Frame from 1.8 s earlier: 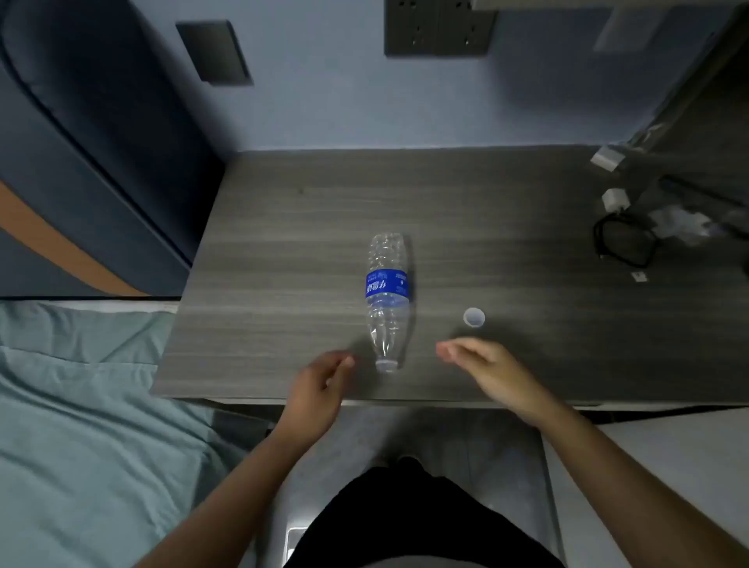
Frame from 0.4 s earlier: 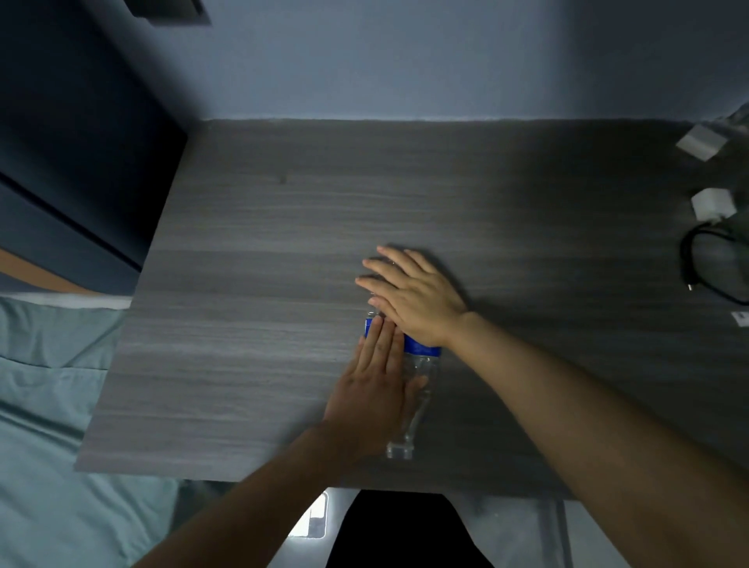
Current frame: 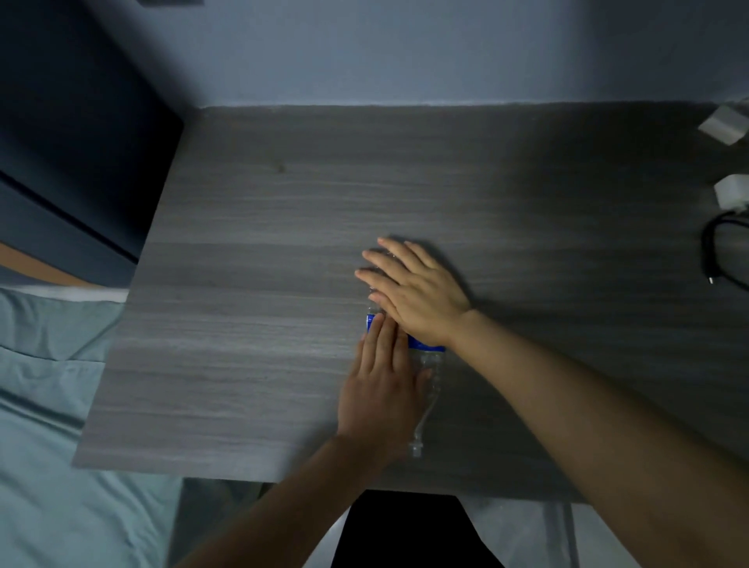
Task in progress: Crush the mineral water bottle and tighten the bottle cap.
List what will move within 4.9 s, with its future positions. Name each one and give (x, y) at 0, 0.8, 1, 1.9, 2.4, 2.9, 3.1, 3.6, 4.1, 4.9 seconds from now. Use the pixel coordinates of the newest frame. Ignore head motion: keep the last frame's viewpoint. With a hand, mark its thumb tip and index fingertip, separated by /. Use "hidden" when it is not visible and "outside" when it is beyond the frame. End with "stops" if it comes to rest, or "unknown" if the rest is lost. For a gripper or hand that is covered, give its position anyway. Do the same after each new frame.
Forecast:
clear plastic water bottle with blue label: (407, 340) (413, 339) (420, 342) (386, 318) (356, 302) (346, 306) (345, 311) (337, 316) (331, 320) (410, 378)
small white bottle cap: hidden hidden hidden (521, 369) (461, 398) (459, 389) (459, 388) (450, 403) (448, 397) (407, 527)
left hand: (425, 367)/(397, 333) (425, 371)/(407, 356) (434, 373)/(428, 361) (407, 349)/(411, 346) (394, 325)/(394, 321) (394, 330)/(390, 323) (392, 331)/(387, 326) (385, 332)/(383, 326) (378, 334)/(377, 331) (412, 414)/(414, 413)
right hand: (372, 290)/(362, 266) (382, 286)/(369, 263) (382, 288)/(369, 266) (494, 389)/(506, 354) (437, 419)/(447, 366) (428, 405)/(450, 364) (435, 400)/(446, 373) (450, 394)/(444, 403) (437, 402)/(444, 390) (504, 442)/(500, 445)

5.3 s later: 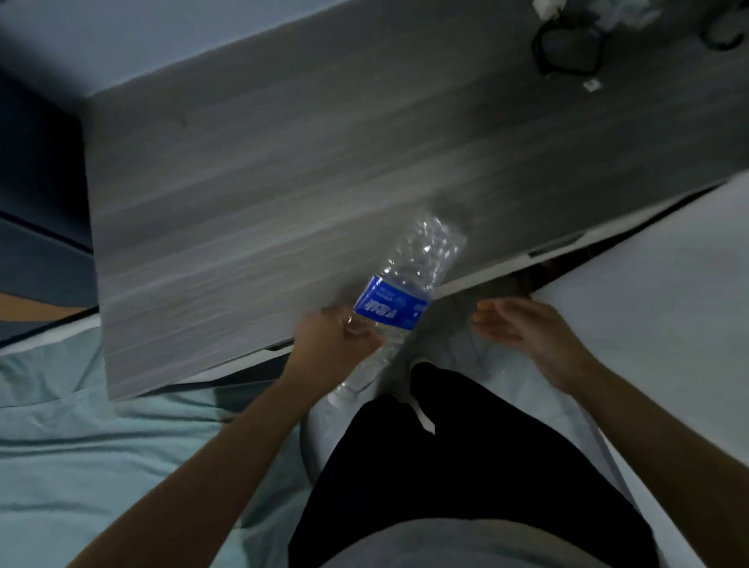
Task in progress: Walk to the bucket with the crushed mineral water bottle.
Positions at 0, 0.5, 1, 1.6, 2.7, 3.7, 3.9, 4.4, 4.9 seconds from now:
clear plastic water bottle with blue label: (391, 306) (364, 397) (423, 447) (525, 463) outside outside outside hidden hidden
small white bottle cap: (339, 398) (292, 457) (343, 479) hidden hidden hidden hidden hidden hidden
left hand: (377, 332)/(366, 332) (347, 414)/(336, 406) (407, 453)/(403, 437) (505, 453)/(507, 436) outside outside outside unknown
right hand: (496, 306)/(476, 307) (531, 486)/(515, 478) outside outside outside outside outside outside unknown

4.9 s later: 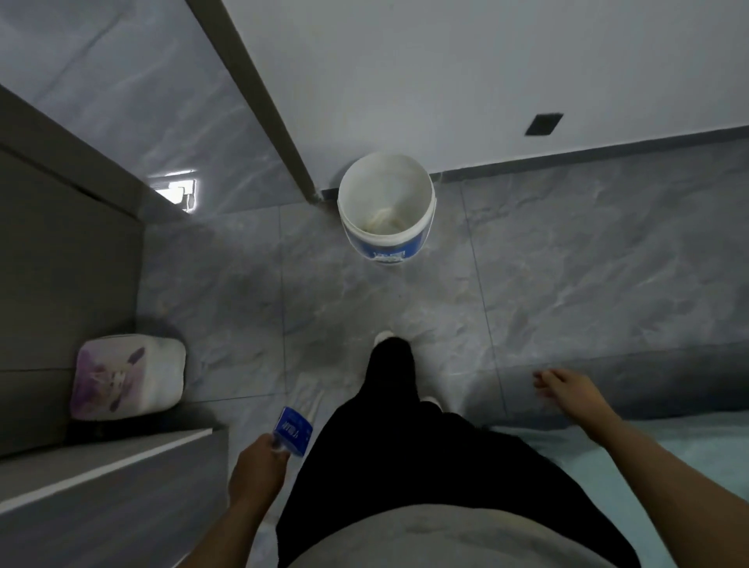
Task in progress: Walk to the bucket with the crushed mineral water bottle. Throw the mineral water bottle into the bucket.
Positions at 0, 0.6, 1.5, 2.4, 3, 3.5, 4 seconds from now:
clear plastic water bottle with blue label: (293, 432) (313, 237) (373, 185) (389, 224) (386, 214) (385, 189) (385, 189)
left hand: (284, 445)/(282, 455) (305, 260)/(300, 267) (368, 204)/(366, 207) (380, 232)/(379, 237) (377, 226)/(381, 229) (374, 211)/(375, 219) (365, 182)/(369, 188)
right hand: (545, 372)/(535, 377) (525, 295)/(520, 308) (431, 182)/(432, 184) (428, 176)/(421, 172) (428, 176)/(422, 171) (426, 172)/(420, 174) (428, 164)/(424, 168)

